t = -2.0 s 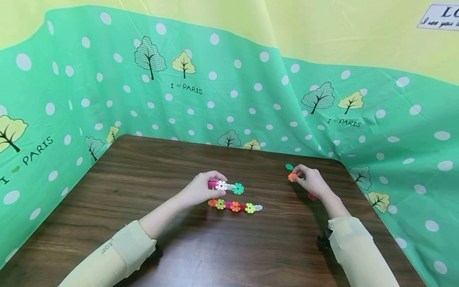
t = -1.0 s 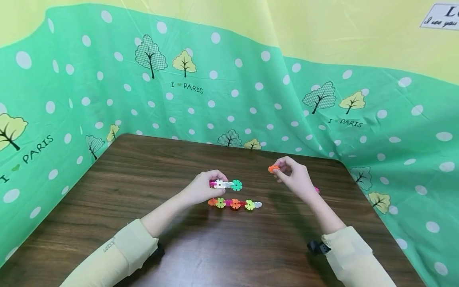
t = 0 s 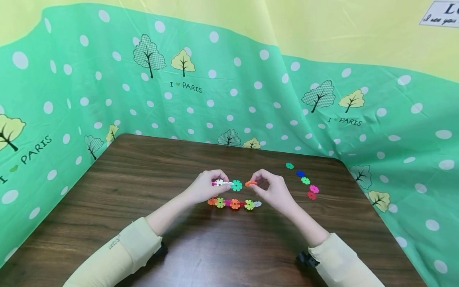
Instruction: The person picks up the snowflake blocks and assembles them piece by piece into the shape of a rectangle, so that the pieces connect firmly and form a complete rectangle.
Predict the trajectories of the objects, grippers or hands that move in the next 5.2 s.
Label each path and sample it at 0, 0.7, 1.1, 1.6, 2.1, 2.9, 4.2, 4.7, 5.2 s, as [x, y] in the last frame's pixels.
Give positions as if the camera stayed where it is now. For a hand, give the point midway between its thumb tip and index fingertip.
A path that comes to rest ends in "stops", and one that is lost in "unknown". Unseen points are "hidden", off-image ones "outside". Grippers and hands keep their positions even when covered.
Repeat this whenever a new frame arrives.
right hand: [258, 186] [253, 188] [253, 187] [252, 188] [256, 186] [284, 172] [299, 169] stops

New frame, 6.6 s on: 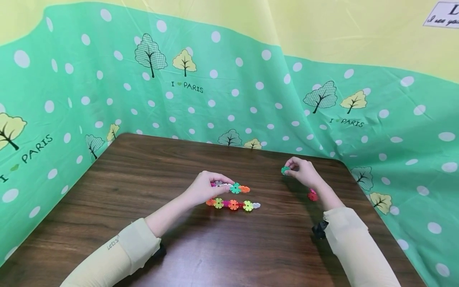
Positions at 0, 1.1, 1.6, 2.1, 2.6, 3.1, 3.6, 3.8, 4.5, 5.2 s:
orange snowflake block: [245, 189] [245, 189] [244, 189] [244, 189] [244, 188] [243, 188] [245, 185] [247, 186] [244, 185] [237, 182]
teal green snowflake block: [285, 170] [273, 172] [265, 182] [257, 190] [254, 191] [252, 188] [253, 187] [253, 188] [252, 185] [245, 182]
left hand: [239, 188] [239, 188] [238, 187] [238, 187] [239, 187] [246, 188] [250, 186] [252, 187] [249, 187] [241, 184]
right hand: [294, 170] [280, 171] [272, 179] [264, 188] [260, 189] [258, 186] [260, 185] [260, 185] [264, 179] [298, 166]

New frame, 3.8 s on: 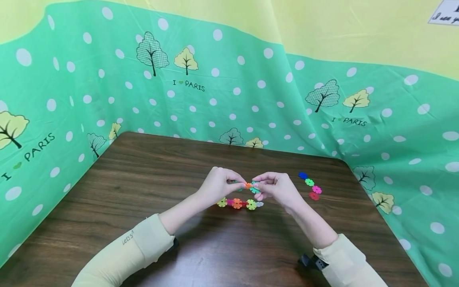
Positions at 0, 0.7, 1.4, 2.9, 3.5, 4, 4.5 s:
orange snowflake block: [248, 185] [246, 184] [239, 181] stops
teal green snowflake block: [255, 187] [254, 184] [247, 181] stops
red snowflake block: [314, 195] [314, 195] [314, 195] [314, 195] [315, 196] [313, 195] [308, 183]
left hand: [253, 186] [251, 186] [243, 184] [240, 184] [241, 185] [241, 184] [244, 184]
right hand: [261, 184] [265, 178] [300, 165] [324, 194] [323, 197] [321, 195] [315, 184]

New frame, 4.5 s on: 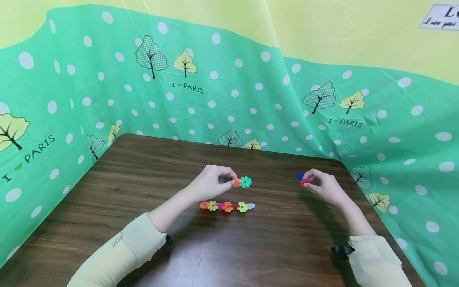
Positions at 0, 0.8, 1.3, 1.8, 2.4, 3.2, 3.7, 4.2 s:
orange snowflake block: [237, 183] [237, 181] [238, 182] [238, 182] [239, 182] [238, 183] [237, 179] [226, 176]
teal green snowflake block: [245, 182] [246, 181] [246, 182] [246, 183] [247, 184] [246, 185] [245, 181] [233, 172]
red snowflake block: [305, 183] [285, 170] [270, 173] [257, 180] [258, 180] [256, 184] [256, 178] [240, 166]
left hand: [243, 184] [245, 182] [248, 184] [248, 185] [248, 185] [249, 184] [248, 182] [236, 173]
right hand: [312, 184] [292, 172] [277, 176] [265, 183] [264, 184] [261, 189] [264, 181] [286, 176]

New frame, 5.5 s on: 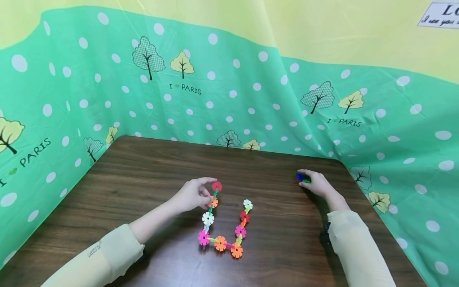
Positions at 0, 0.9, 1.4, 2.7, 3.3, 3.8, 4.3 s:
multicolored snowflake block assembly: [224, 223] [225, 225] [226, 223] [240, 216] [241, 217] [241, 219] [238, 221]
orange snowflake block: [214, 203] [213, 205] [215, 200] [227, 196] stops
teal green snowflake block: [215, 195] [214, 197] [216, 192] [227, 188] stops
red snowflake block: [217, 187] [215, 189] [217, 184] [226, 179] [229, 179] stops
blue snowflake block: [300, 176] [295, 176] [286, 167] [250, 173] [240, 181] [239, 182] [237, 184]
left hand: [221, 191] [220, 194] [222, 190] [233, 185] [235, 184] stops
right hand: [307, 177] [301, 177] [292, 167] [258, 176] [247, 183] [246, 183] [244, 185]

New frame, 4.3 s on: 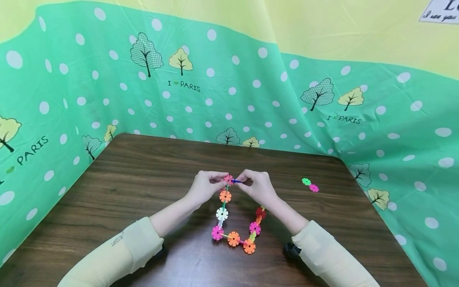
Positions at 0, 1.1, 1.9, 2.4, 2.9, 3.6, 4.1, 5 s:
orange snowflake block: [225, 196] [224, 197] [220, 197] [214, 199] [211, 202] stops
teal green snowflake block: [227, 188] [226, 189] [221, 189] [214, 190] [212, 193] stops
red snowflake block: [229, 179] [227, 180] [222, 180] [214, 181] [211, 183] stops
blue snowflake block: [237, 182] [236, 183] [230, 182] [222, 183] stops
light green snowflake block: [306, 182] [306, 182] [306, 182] [306, 182] [306, 182] [306, 182] [306, 181] [290, 169]
left hand: [235, 180] [234, 179] [228, 181] [220, 182] stops
right hand: [243, 183] [246, 184] [255, 180] [289, 176] [307, 178] [313, 180] [312, 181] [296, 170]

